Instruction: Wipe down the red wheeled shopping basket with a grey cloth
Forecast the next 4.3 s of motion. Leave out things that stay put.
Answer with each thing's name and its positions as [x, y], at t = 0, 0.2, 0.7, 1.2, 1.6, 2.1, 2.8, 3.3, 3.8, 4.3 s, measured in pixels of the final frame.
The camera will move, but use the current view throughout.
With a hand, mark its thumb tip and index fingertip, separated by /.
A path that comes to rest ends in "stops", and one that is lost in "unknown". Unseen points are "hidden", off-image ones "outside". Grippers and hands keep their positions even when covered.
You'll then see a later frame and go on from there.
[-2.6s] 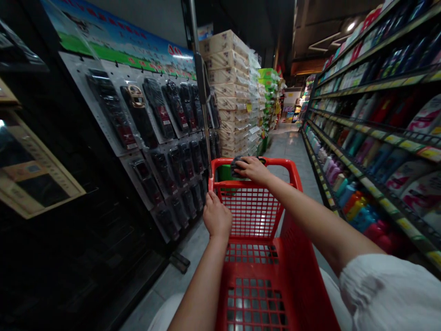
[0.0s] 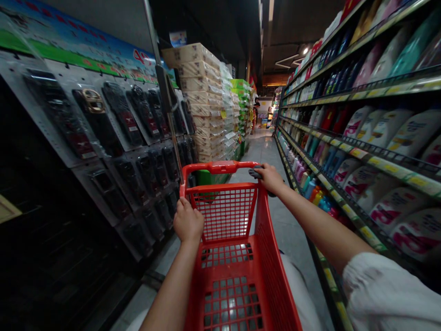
grey cloth: [257, 173] [255, 170] [254, 183] [205, 190] [197, 197] [190, 186] [181, 198] [183, 229] [184, 211] [188, 250]
red wheeled shopping basket: [231, 244] [230, 242] [231, 246] [231, 248] [229, 249] [228, 247] [230, 251] [229, 260] stops
left hand: [194, 209]/[182, 198] [194, 209]/[181, 198] [194, 208]/[183, 197] [193, 211]/[183, 199] [191, 213]/[184, 200] [189, 210]/[185, 199] [165, 213]/[174, 203] [156, 224]/[176, 213] [155, 224]/[175, 214] [163, 218]/[177, 211]
right hand: [260, 177]/[254, 172] [257, 175]/[251, 172] [255, 184]/[250, 182] [206, 190]/[201, 186] [201, 199]/[192, 196] [194, 189]/[184, 183] [185, 206]/[175, 202] [194, 235]/[174, 232] [191, 216]/[177, 210] [200, 258]/[175, 252]

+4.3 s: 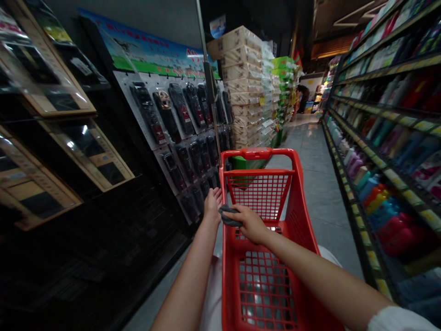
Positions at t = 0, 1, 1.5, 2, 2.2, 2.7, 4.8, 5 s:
grey cloth: [229, 216] [250, 180] [269, 183] [286, 178] [283, 195] [279, 188] [229, 189] [232, 203]
red wheeled shopping basket: [262, 232] [261, 221] [260, 219] [261, 218] [261, 218] [261, 217] [263, 221] [264, 220]
left hand: [211, 189]/[220, 186] [230, 191]/[222, 183] [231, 190]/[224, 183] [231, 191]/[223, 183] [231, 190]/[223, 182] [229, 188]/[223, 182] [225, 187]/[223, 182] [224, 187]/[223, 181]
right hand: [239, 224]/[221, 215] [251, 187]/[244, 181] [269, 190]/[268, 178] [284, 188]/[286, 175] [281, 199]/[284, 190] [281, 189]/[284, 180] [228, 195]/[227, 182] [229, 204]/[227, 191]

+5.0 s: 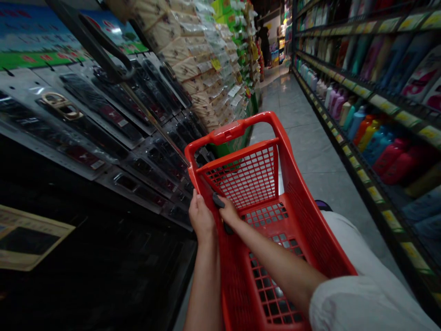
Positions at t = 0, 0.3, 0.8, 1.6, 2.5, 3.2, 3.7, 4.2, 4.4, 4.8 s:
grey cloth: [219, 203] [210, 191] [224, 209] [204, 193] [231, 224] [221, 205] [217, 207] [226, 221] [219, 212] [234, 232]
left hand: [197, 194]/[196, 186] [190, 194]/[197, 186] [188, 196]/[197, 187] [188, 194]/[199, 186] [188, 196]/[196, 187] [190, 187]/[201, 178] [193, 185]/[202, 177] [192, 186]/[202, 178] [192, 185]/[203, 178] [199, 183]/[205, 178]
right hand: [216, 206]/[209, 192] [213, 203]/[204, 186] [221, 213]/[215, 201] [206, 199]/[200, 189] [228, 224]/[221, 213] [220, 210]/[215, 199] [216, 212]/[209, 200] [224, 222]/[214, 209] [221, 219]/[212, 203] [235, 235]/[227, 229]

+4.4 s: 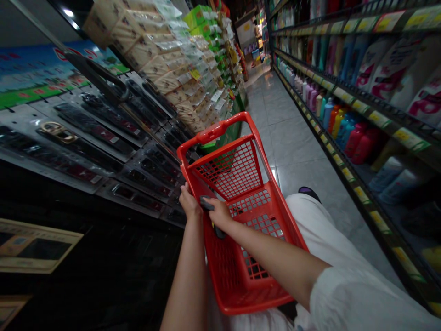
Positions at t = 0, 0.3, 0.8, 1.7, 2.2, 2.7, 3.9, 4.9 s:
grey cloth: [209, 208] [225, 224] [228, 215] [255, 201] [231, 209] [237, 226] [257, 198] [270, 196]
left hand: [182, 187]/[191, 180] [187, 185]/[192, 180] [198, 192]/[191, 180] [201, 193]/[192, 182] [200, 195]/[192, 183] [200, 194]/[192, 182] [196, 197]/[187, 184] [195, 198]/[187, 185]
right hand: [211, 214]/[202, 200] [226, 226]/[219, 222] [224, 214]/[217, 208] [246, 201]/[245, 202] [228, 211]/[225, 213] [241, 230]/[236, 231] [252, 199]/[250, 198] [260, 195]/[260, 191]

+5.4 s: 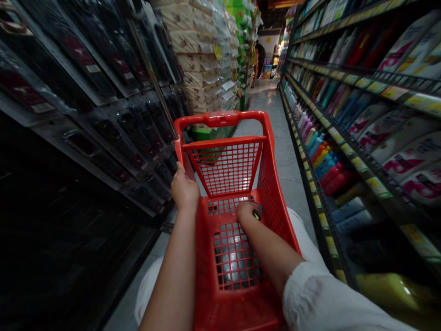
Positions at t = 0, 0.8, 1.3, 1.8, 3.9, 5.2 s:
grey cloth: [254, 211] [241, 209] [231, 212] [222, 224] [196, 222] [189, 246]
right hand: [243, 207]/[250, 205] [231, 210]/[232, 208] [233, 218]/[226, 208] [219, 228]/[215, 218] [194, 228]/[184, 208] [204, 255]/[173, 252]

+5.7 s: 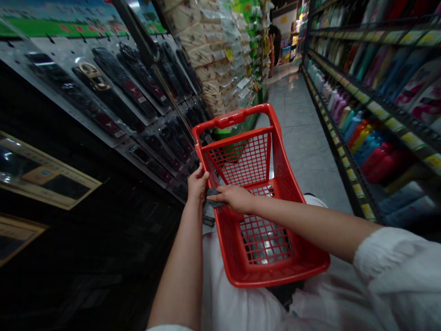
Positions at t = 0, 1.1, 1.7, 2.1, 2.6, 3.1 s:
grey cloth: [216, 198] [235, 191] [236, 227] [224, 199] [234, 220] [232, 216]
right hand: [224, 203]/[208, 203] [229, 190]/[217, 183] [230, 223]/[222, 217] [226, 206]/[213, 191] [228, 215]/[223, 213] [231, 216]/[221, 214]

